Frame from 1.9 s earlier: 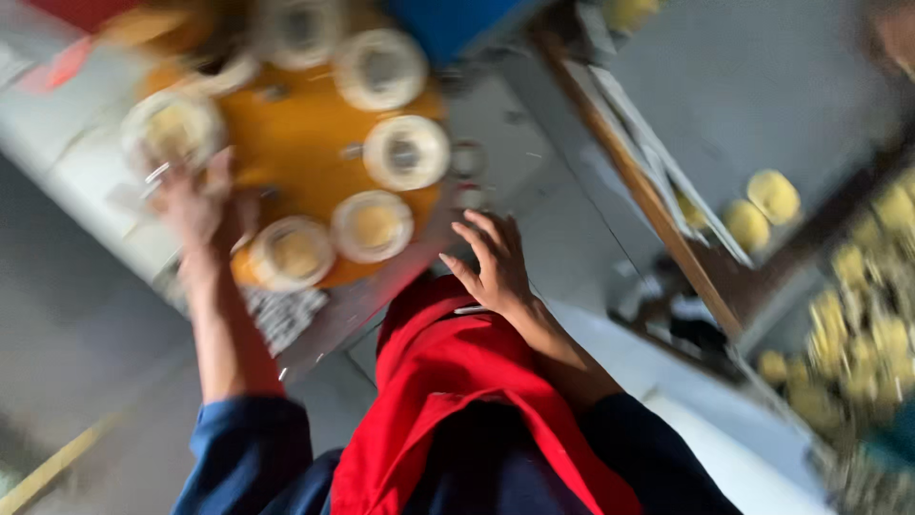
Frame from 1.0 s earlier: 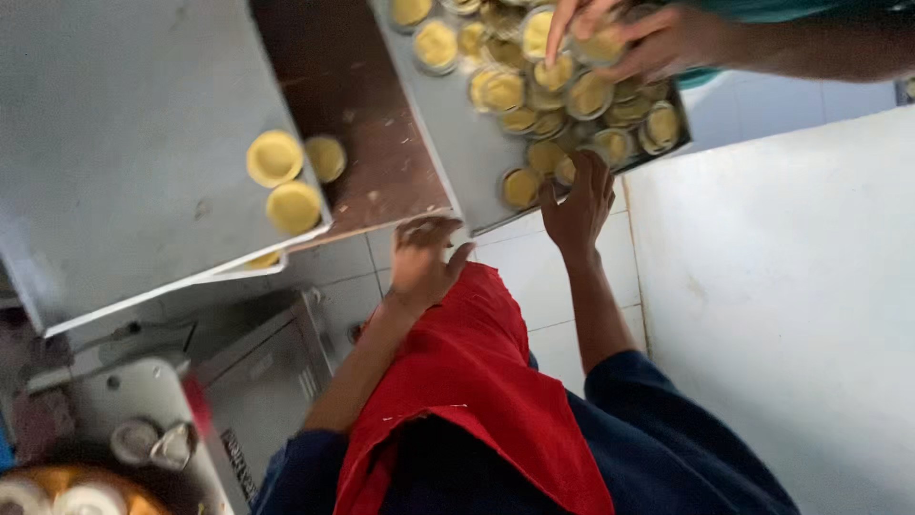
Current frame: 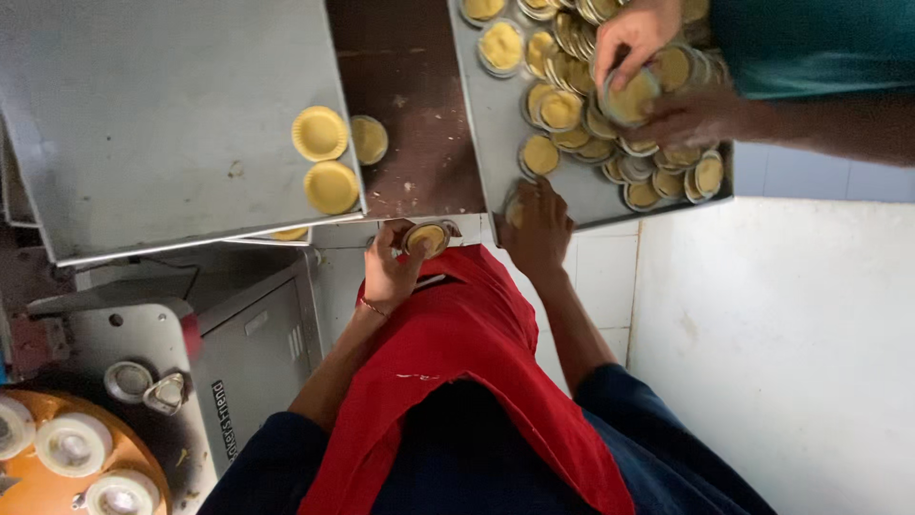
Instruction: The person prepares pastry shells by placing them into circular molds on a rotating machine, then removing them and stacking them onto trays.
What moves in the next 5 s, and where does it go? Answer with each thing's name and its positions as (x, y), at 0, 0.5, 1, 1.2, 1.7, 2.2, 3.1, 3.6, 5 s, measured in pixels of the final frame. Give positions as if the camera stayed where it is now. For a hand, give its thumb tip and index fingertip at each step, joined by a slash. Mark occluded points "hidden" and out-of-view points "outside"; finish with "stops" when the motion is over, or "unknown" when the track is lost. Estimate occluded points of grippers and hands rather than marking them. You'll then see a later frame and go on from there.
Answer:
round tart tin with yellow dough: (425, 240) (387, 239) (397, 255) (407, 249) (413, 254) (357, 286) (192, 431) (128, 495) (45, 512)
stack of metal tart tins with dough: hidden (536, 184) (523, 206) (517, 209) (559, 191) (518, 194) (310, 394) (212, 451) hidden
left hand: (426, 243)/(414, 230) (386, 243)/(372, 235) (395, 250)/(381, 249) (400, 246)/(391, 246) (398, 255)/(389, 231) (356, 304)/(358, 266) (242, 416)/(189, 413) (117, 485)/(85, 490) (186, 464)/(148, 490)
right hand: (500, 222)/(522, 186) (525, 211)/(532, 157) (519, 237)/(519, 184) (513, 229)/(505, 184) (545, 210)/(550, 167) (513, 220)/(511, 173) (304, 397)/(293, 372) (207, 461)/(199, 444) (103, 459)/(81, 436)

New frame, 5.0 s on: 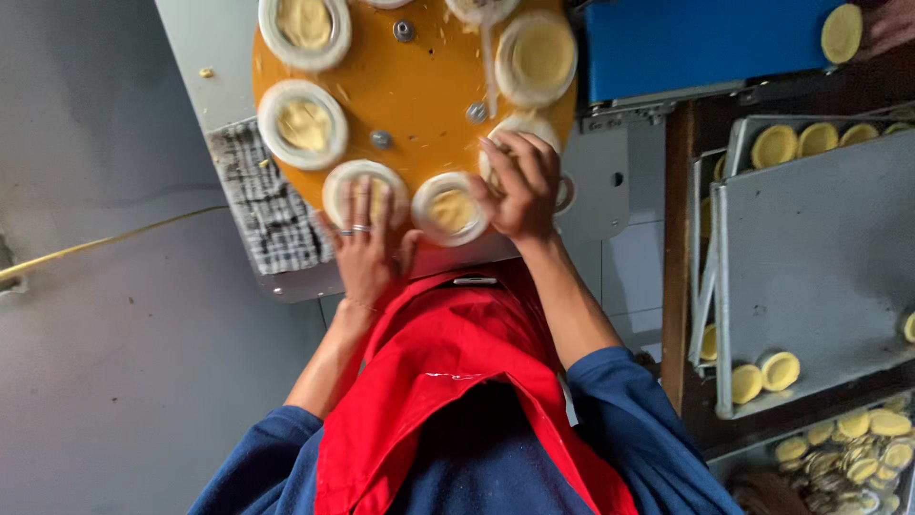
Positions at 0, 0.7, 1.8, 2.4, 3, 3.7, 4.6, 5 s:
yellow pastry shell in tin: (539, 57) (539, 57) (589, 224) (581, 238) (565, 242) (514, 249) (424, 250) (370, 192)
left hand: (419, 227)/(385, 186) (511, 202)/(475, 179) (561, 220)/(556, 187) (545, 226)/(554, 194) (535, 230)/(545, 204) (489, 238)/(494, 213) (400, 245)/(401, 221) (389, 185)/(348, 153)
right hand: (468, 180)/(483, 142) (650, 76)/(754, 32) (583, 202)/(586, 181) (576, 211)/(573, 190) (557, 218)/(552, 199) (510, 227)/(501, 204) (462, 250)/(460, 204) (616, 123)/(699, 76)

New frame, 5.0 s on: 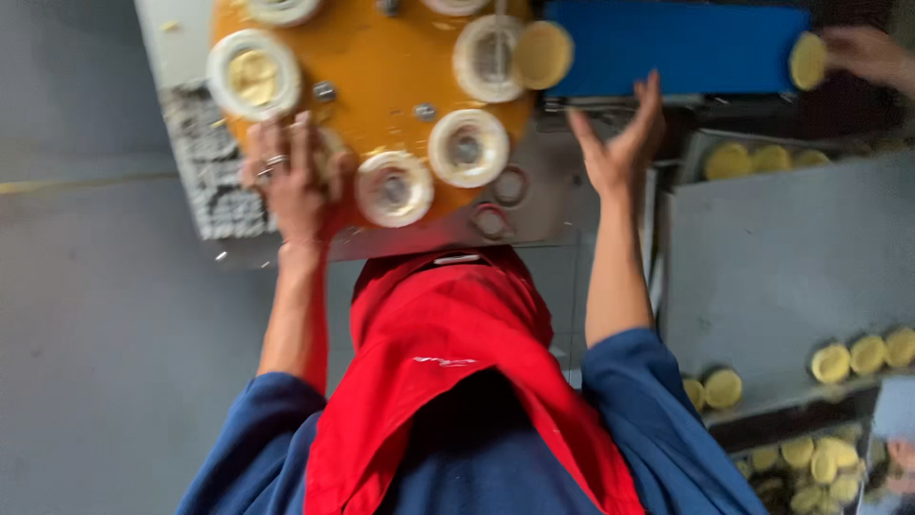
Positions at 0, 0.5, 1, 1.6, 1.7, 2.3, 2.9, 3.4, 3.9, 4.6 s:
round tart tin with yellow dough: (543, 54) (689, 75) (508, 202) (491, 215) (486, 210) (488, 215) (478, 219) (432, 219) (315, 191) (259, 71)
yellow pastry shell in tin: (323, 160) (264, 73) (264, 73) (264, 73) (264, 73) (264, 73) (264, 73) hidden hidden hidden
left hand: (343, 156)/(303, 118) (434, 184)/(409, 158) (474, 195)/(471, 160) (462, 208)/(465, 185) (465, 210)/(468, 187) (461, 209)/(468, 191) (450, 212)/(445, 186) (429, 215)/(429, 196) (324, 202)/(319, 172) (249, 53)/(182, 30)
right hand: (573, 118)/(651, 77) (585, 100)/(692, 72) (492, 191)/(494, 169) (484, 199)/(484, 176) (482, 198)/(478, 181) (476, 204)/(473, 181) (472, 202)/(471, 174) (444, 201)/(436, 180) (423, 206)/(433, 170) (613, 121)/(692, 91)

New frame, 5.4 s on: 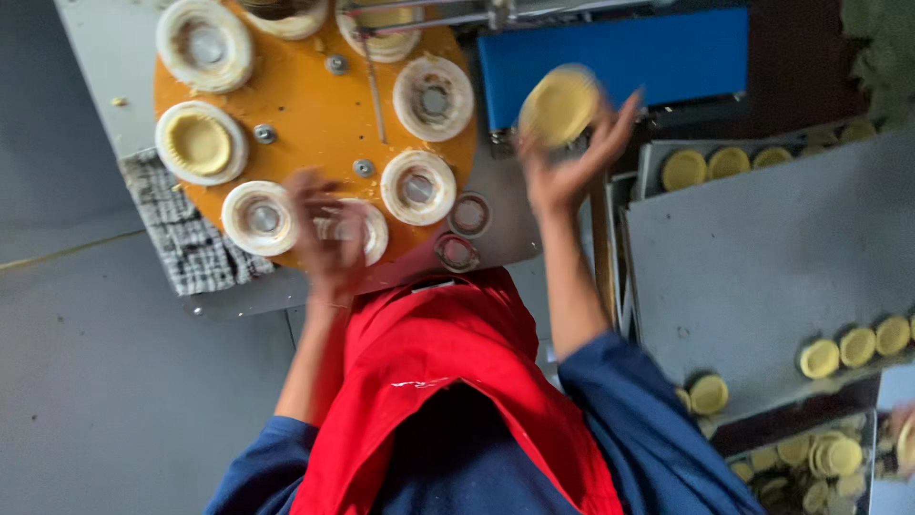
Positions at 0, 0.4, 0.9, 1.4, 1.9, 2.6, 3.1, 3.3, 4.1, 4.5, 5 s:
yellow pastry shell in tin: (559, 106) (420, 232) (419, 242) (405, 239) (426, 229) (439, 241) (538, 270) (654, 232) (702, 222) stops
left hand: (358, 210)/(315, 178) (407, 227)/(404, 197) (396, 236)/(398, 208) (382, 244)/(398, 203) (337, 230)/(374, 183) (365, 221)/(395, 186) (442, 229)/(466, 209) (457, 232)/(477, 215) (492, 226)/(492, 176) (472, 244)/(471, 196) (429, 261)/(425, 234)
right hand: (520, 129)/(633, 104) (416, 263)/(455, 177) (446, 206)/(437, 182) (453, 225)/(445, 188) (507, 210)/(440, 166) (517, 220)/(452, 184) (574, 258)/(542, 246) (665, 249)/(643, 234) (494, 237)/(499, 194) (465, 250)/(462, 217) (414, 275)/(407, 256)

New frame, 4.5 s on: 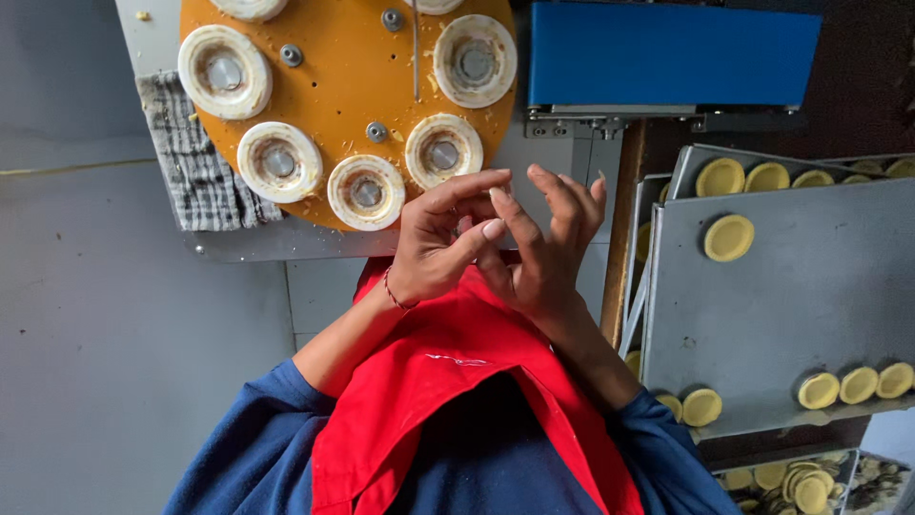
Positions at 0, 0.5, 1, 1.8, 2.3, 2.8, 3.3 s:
left hand: (497, 222)/(504, 172) (450, 234)/(449, 205) (403, 234)/(396, 215) (315, 236)/(328, 243) (323, 270)/(330, 274) (347, 238)/(345, 239) (351, 233)/(344, 233)
right hand: (488, 228)/(493, 192) (432, 246)/(430, 224) (378, 265)/(387, 231) outside outside outside outside

